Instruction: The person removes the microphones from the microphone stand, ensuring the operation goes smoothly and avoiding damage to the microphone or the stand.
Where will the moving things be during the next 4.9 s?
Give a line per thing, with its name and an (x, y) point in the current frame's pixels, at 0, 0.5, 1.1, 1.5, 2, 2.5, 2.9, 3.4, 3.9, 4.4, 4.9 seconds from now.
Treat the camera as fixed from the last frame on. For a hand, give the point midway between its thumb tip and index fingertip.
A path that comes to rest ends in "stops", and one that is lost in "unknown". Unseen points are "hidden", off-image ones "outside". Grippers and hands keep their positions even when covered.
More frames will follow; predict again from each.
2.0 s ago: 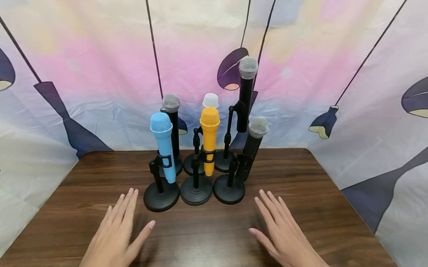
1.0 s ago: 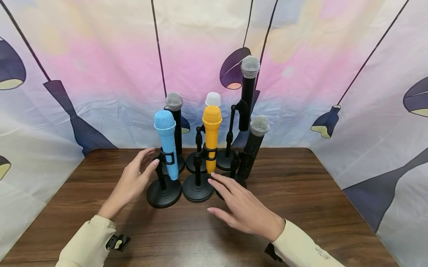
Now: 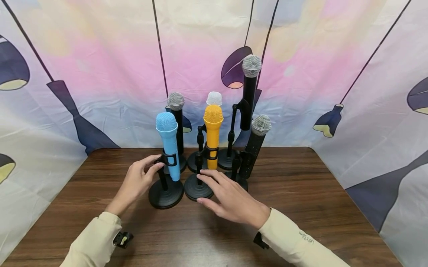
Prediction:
light blue microphone: (171, 146) (173, 154) (182, 166) (189, 169) (200, 172) (217, 173) (227, 174) stops
black round-base microphone stand: (164, 183) (165, 192) (172, 204) (178, 208) (187, 211) (201, 211) (209, 211) stops
left hand: (156, 160) (158, 169) (166, 181) (173, 184) (184, 186) (201, 186) (210, 189) stops
right hand: (191, 189) (186, 178) (174, 169) (177, 174) (189, 176) (206, 178) (216, 177) stops

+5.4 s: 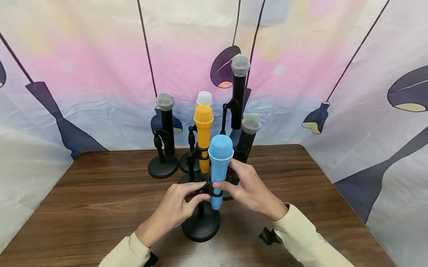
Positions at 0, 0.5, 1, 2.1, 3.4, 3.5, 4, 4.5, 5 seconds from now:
light blue microphone: (219, 172) (219, 171) (220, 170) (220, 165) (220, 159) (220, 159) (221, 158) (221, 155) (222, 149)
right hand: (208, 173) (209, 173) (208, 172) (209, 173) (209, 171) (210, 171) (211, 171) (211, 171) (214, 163)

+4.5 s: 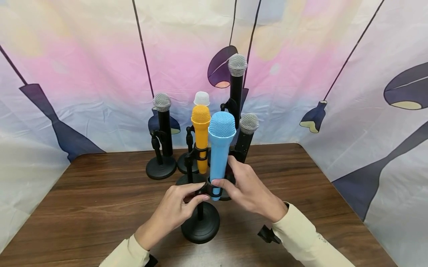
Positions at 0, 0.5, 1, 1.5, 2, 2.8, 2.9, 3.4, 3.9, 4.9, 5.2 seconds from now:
light blue microphone: (219, 156) (221, 149) (225, 144) (240, 132) (253, 137) (264, 153) (265, 154) (265, 159) (261, 166) (258, 178) (257, 179)
black round-base microphone stand: (200, 213) (201, 213) (200, 213) (200, 212) (196, 212) (172, 212) (168, 211) (153, 206) (141, 200) (122, 191) (119, 187)
left hand: (204, 191) (204, 192) (204, 192) (201, 191) (195, 189) (167, 188) (163, 187) (144, 180) (129, 175) (106, 164) (102, 161)
right hand: (209, 172) (212, 164) (214, 160) (226, 148) (240, 151) (255, 163) (255, 164) (257, 167) (257, 172) (254, 181) (252, 186)

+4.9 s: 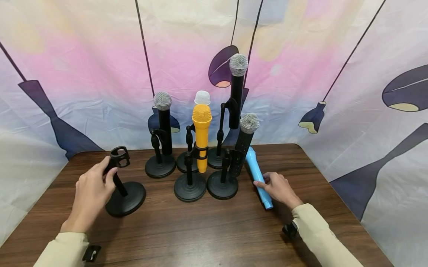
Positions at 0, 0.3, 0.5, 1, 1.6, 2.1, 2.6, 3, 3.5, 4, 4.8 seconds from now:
black microphone with silver grille: (165, 124) (165, 124) (165, 124) (165, 124) (165, 124) (165, 124) (165, 124) (165, 124) (164, 126) (163, 132) (161, 140)
black round-base microphone stand: (158, 156) (158, 156) (158, 156) (158, 156) (158, 156) (158, 156) (158, 156) (159, 156) (158, 158) (156, 164) (155, 175)
left hand: (106, 163) (101, 159) (100, 158) (99, 158) (118, 160) (152, 161) (145, 145) (147, 136) (147, 138) (147, 146) (145, 161)
right hand: (253, 181) (252, 185) (251, 185) (251, 183) (255, 175) (248, 178) (228, 192) (220, 198) (216, 198) (213, 198) (205, 192)

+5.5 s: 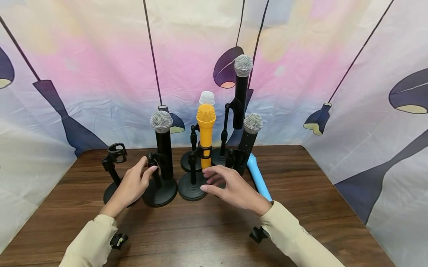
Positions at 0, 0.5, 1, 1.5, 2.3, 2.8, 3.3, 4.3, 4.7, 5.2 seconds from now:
black microphone with silver grille: (164, 146) (165, 156) (179, 168) (187, 172) (208, 175) (218, 175) (217, 175) (220, 171) (221, 171) (223, 168)
black round-base microphone stand: (158, 181) (158, 192) (168, 205) (175, 209) (191, 211) (201, 210) stops
left hand: (148, 166) (151, 175) (162, 191) (169, 197) (192, 187) (202, 187) stops
right hand: (197, 181) (186, 175) (178, 172) (178, 179) (198, 182) (208, 182) (209, 180) (210, 177) (210, 177) (212, 174)

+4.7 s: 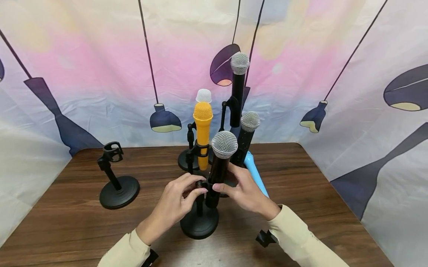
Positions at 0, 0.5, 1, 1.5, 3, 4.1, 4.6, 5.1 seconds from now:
black microphone with silver grille: (218, 170) (220, 167) (221, 166) (222, 164) (228, 153) (241, 148) (246, 144) (245, 140)
right hand: (207, 175) (209, 173) (209, 172) (209, 172) (214, 167) (224, 155) (227, 153) (226, 151)

